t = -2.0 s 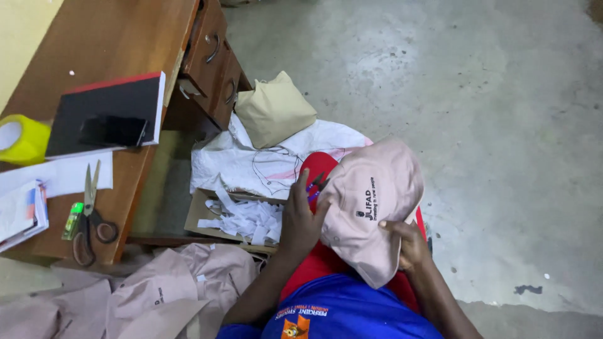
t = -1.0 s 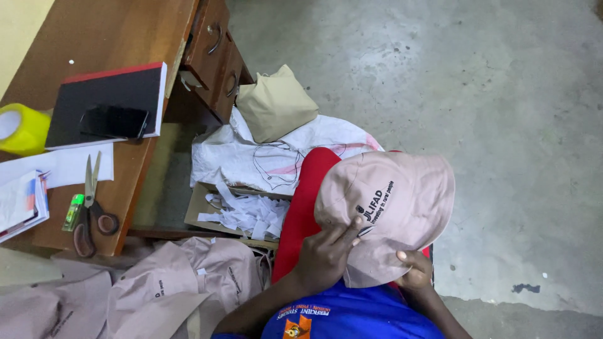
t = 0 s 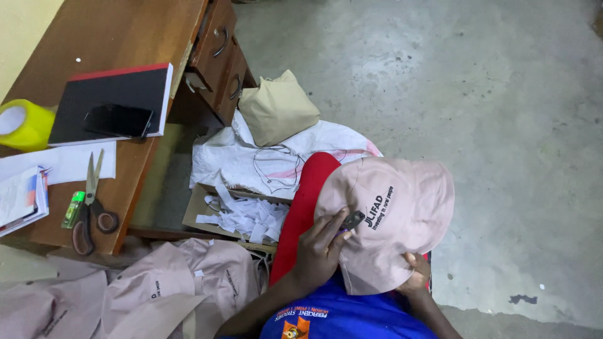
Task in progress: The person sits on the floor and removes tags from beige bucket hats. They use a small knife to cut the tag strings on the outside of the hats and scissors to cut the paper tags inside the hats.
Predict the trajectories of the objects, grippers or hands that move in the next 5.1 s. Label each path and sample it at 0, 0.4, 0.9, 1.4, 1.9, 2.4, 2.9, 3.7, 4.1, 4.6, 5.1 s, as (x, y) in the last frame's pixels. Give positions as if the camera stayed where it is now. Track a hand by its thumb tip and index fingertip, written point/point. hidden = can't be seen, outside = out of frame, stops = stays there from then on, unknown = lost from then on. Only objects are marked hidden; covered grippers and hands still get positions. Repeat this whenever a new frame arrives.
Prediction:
small purple thread snips: (349, 224) (351, 230) (352, 231) (346, 229) (345, 229) (348, 231) (340, 232) stops
left hand: (345, 232)/(344, 209) (347, 239)/(352, 218) (351, 242)/(355, 219) (341, 235)/(347, 219) (337, 235)/(347, 217) (331, 233)/(355, 224) (334, 238)/(348, 221) stops
right hand: (410, 255)/(394, 246) (389, 274)/(397, 260) (388, 267)/(366, 252) (392, 268)/(377, 256) (390, 270)/(375, 255) (398, 265)/(379, 270) (407, 263)/(392, 265) (409, 263)/(392, 243) (411, 263)/(389, 237) (411, 264)/(390, 241) (414, 263)/(394, 250)

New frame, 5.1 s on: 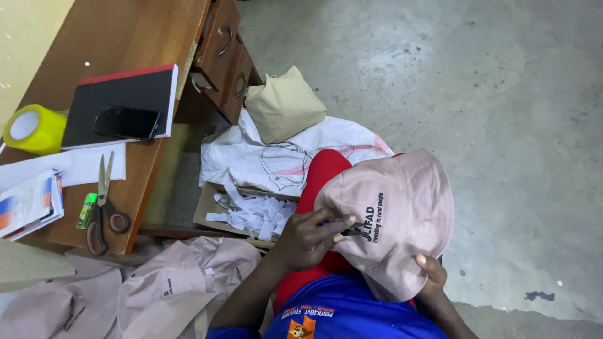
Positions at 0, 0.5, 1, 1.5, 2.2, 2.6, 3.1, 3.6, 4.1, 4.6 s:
right hand: (420, 257)/(400, 245) (417, 255)/(395, 241) (417, 254)/(383, 234) (417, 258)/(391, 245) (414, 261)/(388, 248) (411, 257)/(386, 247) (411, 253)/(383, 242) (409, 254)/(372, 227) (410, 255)/(381, 232) (410, 257)/(378, 235)

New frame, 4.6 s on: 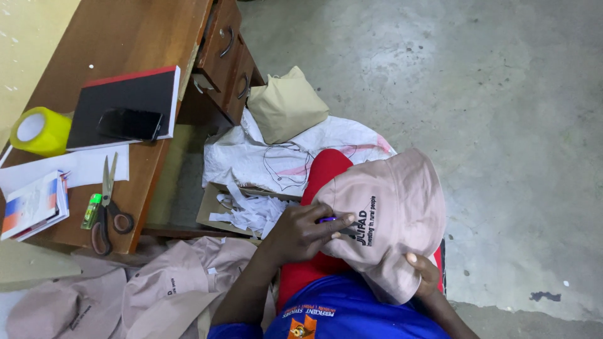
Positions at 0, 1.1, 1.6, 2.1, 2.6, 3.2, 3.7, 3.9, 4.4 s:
small purple thread snips: (339, 225) (346, 229) (351, 233) (351, 234) (352, 232) (357, 234) (354, 231) (354, 231) (340, 230)
left hand: (338, 231)/(353, 218) (344, 236)/(355, 219) (349, 239)/(362, 224) (349, 236)/(359, 225) (347, 238)/(359, 222) (354, 241)/(365, 222) (351, 235)/(362, 223) (351, 236)/(361, 221) (342, 233)/(348, 215)
right hand: (411, 257)/(379, 236) (406, 256)/(394, 271) (406, 254)/(410, 270) (406, 254)/(381, 246) (399, 267)/(400, 258) (403, 257)/(396, 269) (401, 262)/(402, 269) (399, 259)/(396, 274) (400, 272)/(390, 274)

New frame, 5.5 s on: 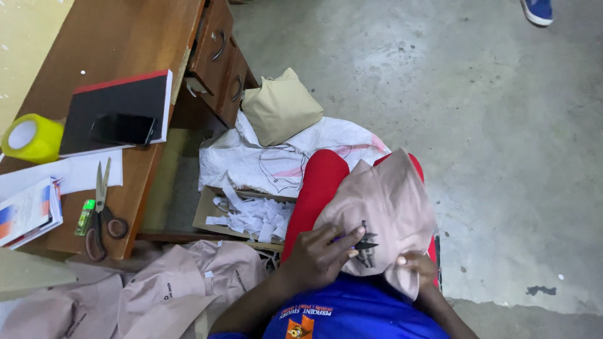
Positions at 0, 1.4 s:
right hand: (399, 258)/(403, 261) (408, 257)/(414, 271)

